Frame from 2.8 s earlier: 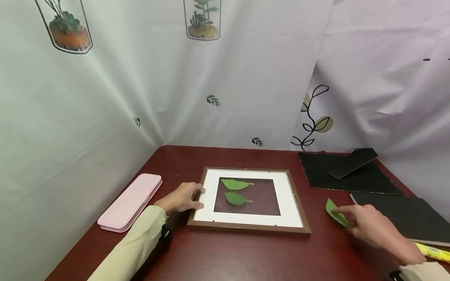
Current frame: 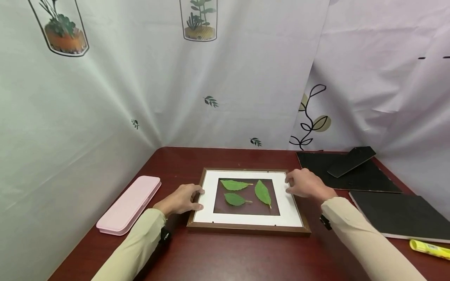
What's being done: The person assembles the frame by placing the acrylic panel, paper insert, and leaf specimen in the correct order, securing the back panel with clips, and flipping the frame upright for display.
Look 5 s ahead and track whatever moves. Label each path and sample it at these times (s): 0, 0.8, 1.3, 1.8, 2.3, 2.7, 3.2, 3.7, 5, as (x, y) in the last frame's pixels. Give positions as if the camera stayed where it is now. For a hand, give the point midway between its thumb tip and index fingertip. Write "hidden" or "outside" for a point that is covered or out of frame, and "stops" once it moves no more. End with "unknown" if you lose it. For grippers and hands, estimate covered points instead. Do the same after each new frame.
black back panel with stand: (346, 170) (346, 170) (344, 170) (340, 168) (335, 167) (330, 160) (321, 152) (289, 154) (253, 169)
left hand: (198, 203) (198, 203) (198, 204) (198, 203) (198, 203) (199, 204) (199, 204) (201, 199) (207, 178)
right hand: (285, 190) (328, 175) (343, 169) unknown

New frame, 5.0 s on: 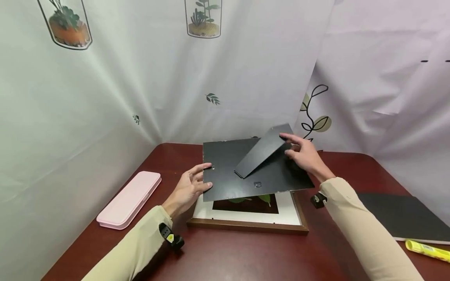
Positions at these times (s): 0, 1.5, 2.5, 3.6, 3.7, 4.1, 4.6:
black back panel with stand: (255, 168) (250, 188) (248, 188) (248, 193) stops
left hand: (208, 175) (201, 196) (198, 201) stops
right hand: (280, 141) (284, 171) (281, 170) (276, 177) stops

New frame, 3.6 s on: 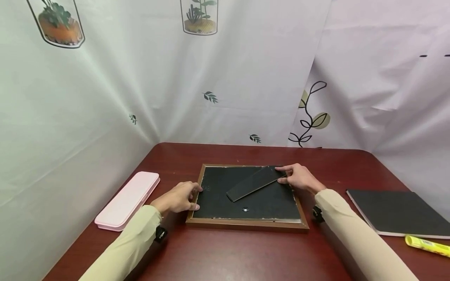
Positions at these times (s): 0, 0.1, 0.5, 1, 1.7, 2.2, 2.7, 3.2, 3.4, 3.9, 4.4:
left hand: (196, 203) (196, 203) (196, 202) (197, 202) (199, 203) (203, 207) (203, 208) (204, 201) stops
right hand: (275, 175) (275, 176) (275, 173) (274, 176) (278, 176) (278, 177) (277, 183) (272, 195) (272, 199) (271, 202) (273, 207)

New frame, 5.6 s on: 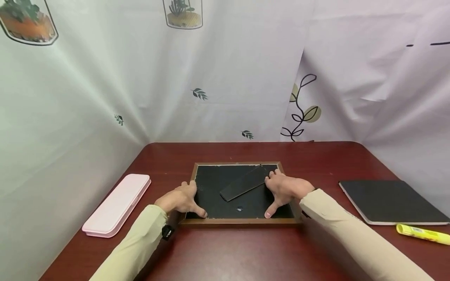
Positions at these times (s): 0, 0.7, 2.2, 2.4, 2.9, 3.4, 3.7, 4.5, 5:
left hand: (195, 203) (195, 206) (195, 206) (194, 205) (191, 198) (191, 198) (190, 198) (190, 199) (200, 191)
right hand: (263, 200) (273, 183) (275, 181) (276, 180) (276, 171) (267, 171) (264, 169) (275, 167) (260, 161)

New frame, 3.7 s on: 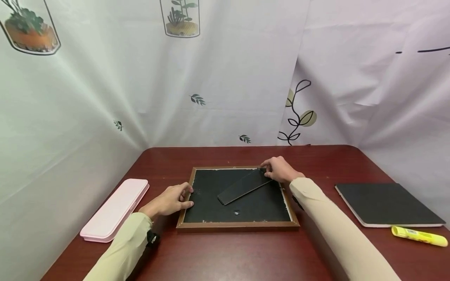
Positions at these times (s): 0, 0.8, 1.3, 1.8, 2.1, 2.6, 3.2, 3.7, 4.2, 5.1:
left hand: (188, 201) (188, 202) (197, 194) (218, 176) (220, 180) (217, 187) (214, 189) (215, 198) (214, 207) (215, 209)
right hand: (261, 172) (271, 170) (257, 164) (239, 170) (256, 171) (262, 174) stops

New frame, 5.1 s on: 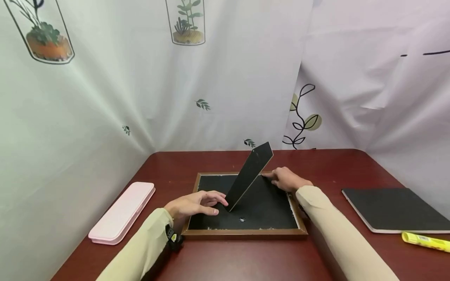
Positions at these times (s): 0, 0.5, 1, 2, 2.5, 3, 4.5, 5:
black back panel with stand: (243, 201) (242, 200) (242, 200) (229, 177) (221, 167) (223, 163) (279, 161) (273, 166)
wooden picture frame: (243, 233) (243, 233) (243, 233) (224, 186) (216, 175) (214, 168) (258, 151) (251, 146)
left hand: (220, 212) (194, 200) (187, 204) (184, 164) (179, 156) (185, 141) (261, 168) (257, 169)
right hand: (266, 180) (282, 176) (283, 190) (269, 186) (260, 190) (259, 173) (272, 163) (266, 165)

